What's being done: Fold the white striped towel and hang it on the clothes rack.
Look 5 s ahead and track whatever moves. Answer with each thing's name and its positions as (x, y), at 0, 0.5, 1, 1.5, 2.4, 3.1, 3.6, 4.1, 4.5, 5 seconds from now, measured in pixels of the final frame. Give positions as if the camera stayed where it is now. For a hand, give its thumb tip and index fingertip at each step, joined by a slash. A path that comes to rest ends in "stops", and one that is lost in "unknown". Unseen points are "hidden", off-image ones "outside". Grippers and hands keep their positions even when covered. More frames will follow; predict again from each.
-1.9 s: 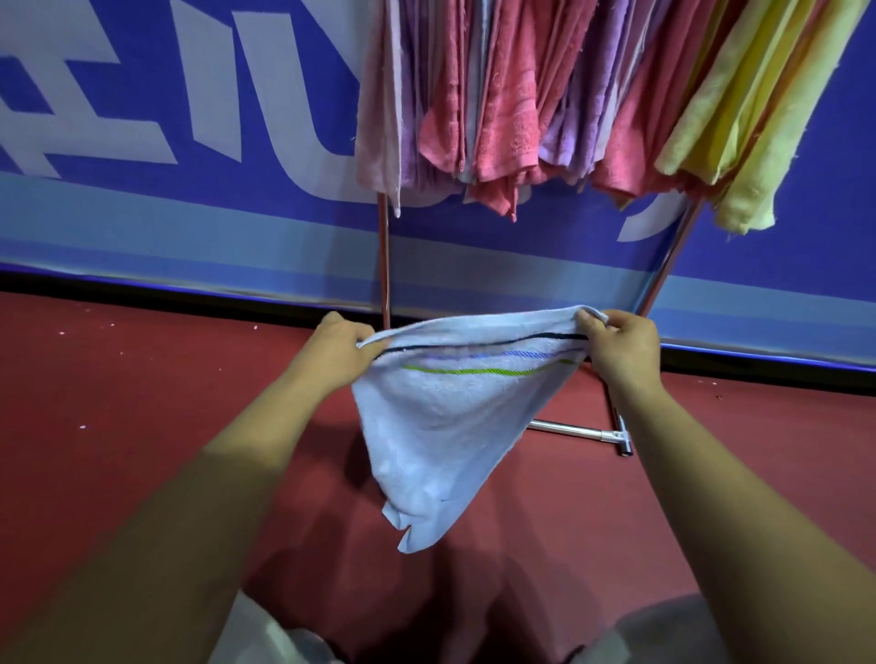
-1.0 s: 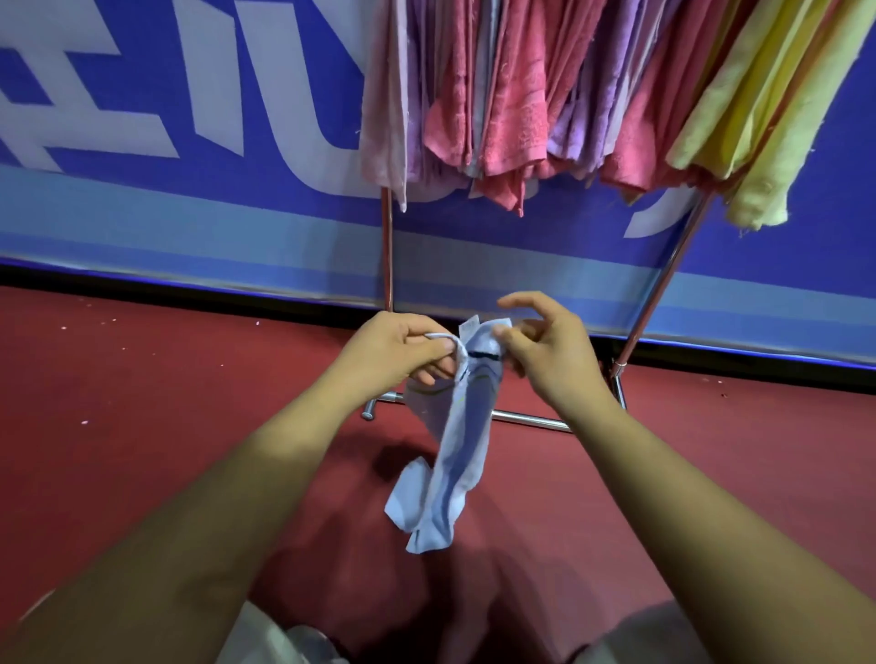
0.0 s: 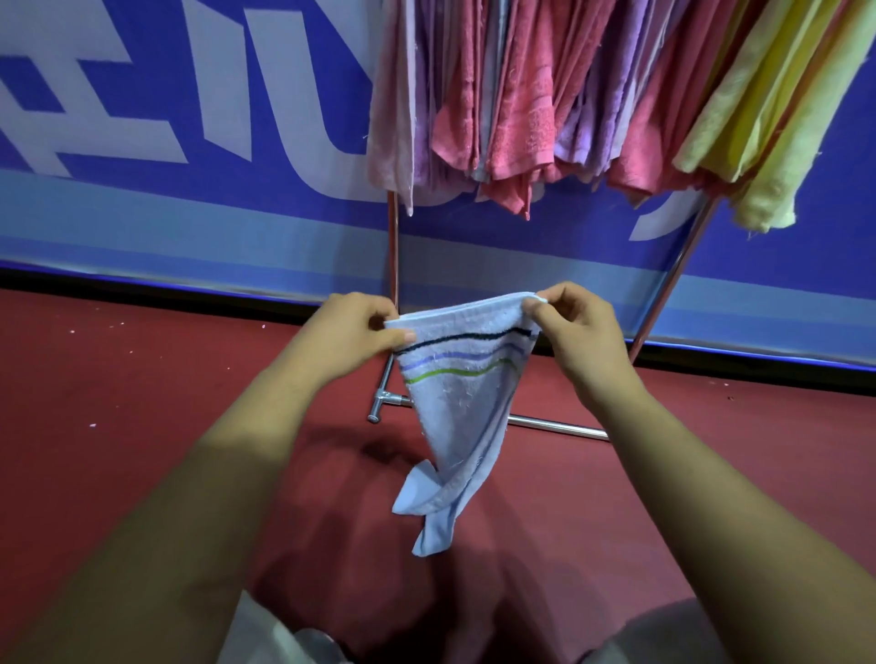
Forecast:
white striped towel: (460, 408) (429, 383) (443, 383) (463, 420) (451, 402) (456, 390) (519, 324) (583, 363) (562, 352) (572, 268)
left hand: (412, 337)/(392, 339) (392, 282)/(389, 260) (420, 289)/(409, 283) (444, 319)/(464, 316) (457, 313)/(438, 310) (472, 258)/(451, 262) (542, 50)/(518, 55) outside outside (612, 156)/(593, 152)
right hand: (527, 302)/(532, 313) (530, 269)/(537, 274) (534, 265)/(542, 249) (529, 271)/(537, 275) (500, 287)/(493, 275) (516, 258)/(514, 241) (632, 8)/(602, 13) outside (617, 206)/(589, 199) outside

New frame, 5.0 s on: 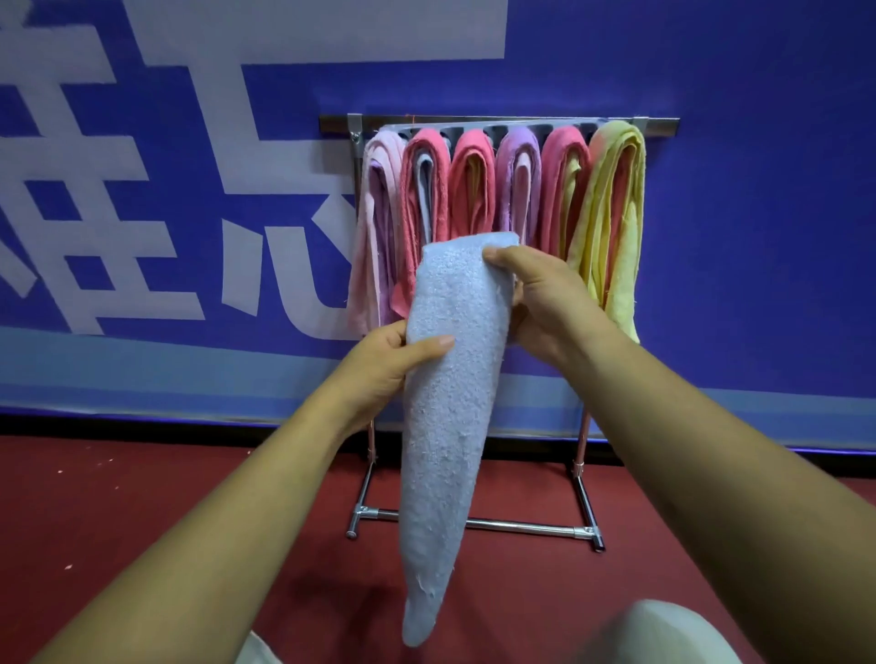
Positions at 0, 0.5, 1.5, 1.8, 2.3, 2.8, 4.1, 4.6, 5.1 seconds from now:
white striped towel: (449, 390) (466, 395) (475, 412) (474, 388) (466, 380) (486, 370) (437, 235) (486, 57) (573, 33)
left hand: (454, 341)/(455, 334) (448, 292)/(454, 285) (465, 297)/(472, 291) (464, 324)/(473, 320) (480, 279)/(492, 277) (500, 259)/(504, 266) (429, 213)/(428, 212) (473, 57)/(478, 57) (542, 40)/(550, 25)
right hand: (482, 255)/(473, 255) (494, 294)/(467, 329) (500, 303)/(486, 317) (503, 297)/(491, 301) (546, 268)/(546, 290) (503, 259)/(477, 278) (446, 206)/(452, 216) (493, 33)/(506, 42) (575, 23)/(591, 6)

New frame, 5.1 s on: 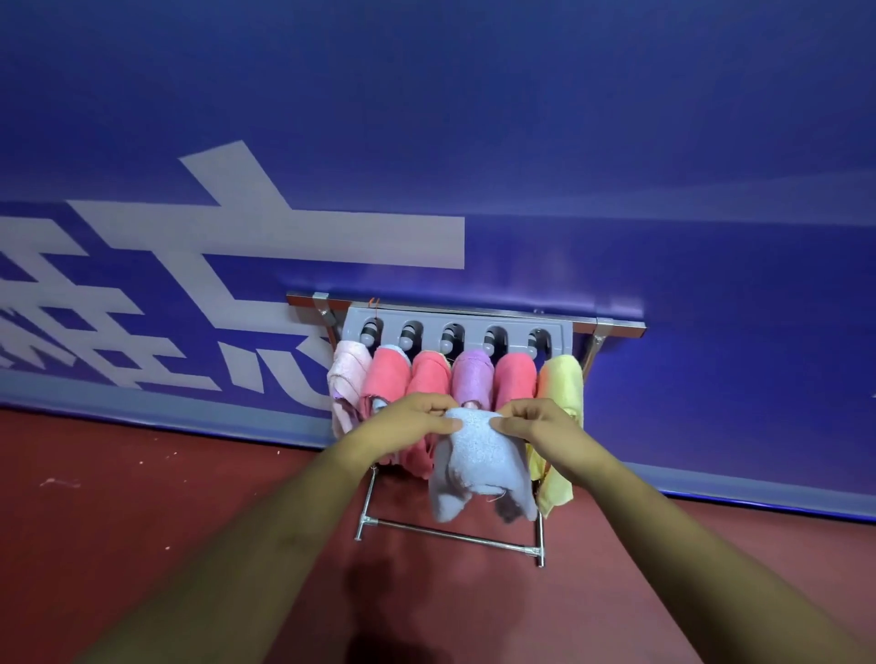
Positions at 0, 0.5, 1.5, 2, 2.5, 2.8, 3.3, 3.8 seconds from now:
white striped towel: (479, 459) (426, 415) (419, 389) (411, 388) (413, 396) (421, 397) (429, 400) (429, 399)
left hand: (461, 425)/(465, 426) (421, 387)/(415, 392) (414, 352)/(413, 352) (431, 375)/(434, 366) (420, 360)/(433, 356) (405, 381)/(410, 382) (414, 370)/(429, 380) (425, 373)/(424, 376)
right hand: (489, 422)/(499, 434) (443, 381)/(450, 391) (444, 360)/(445, 348) (434, 364)/(422, 374) (437, 378)/(428, 376) (433, 368)/(433, 350) (432, 371)/(439, 368) (442, 370)/(430, 382)

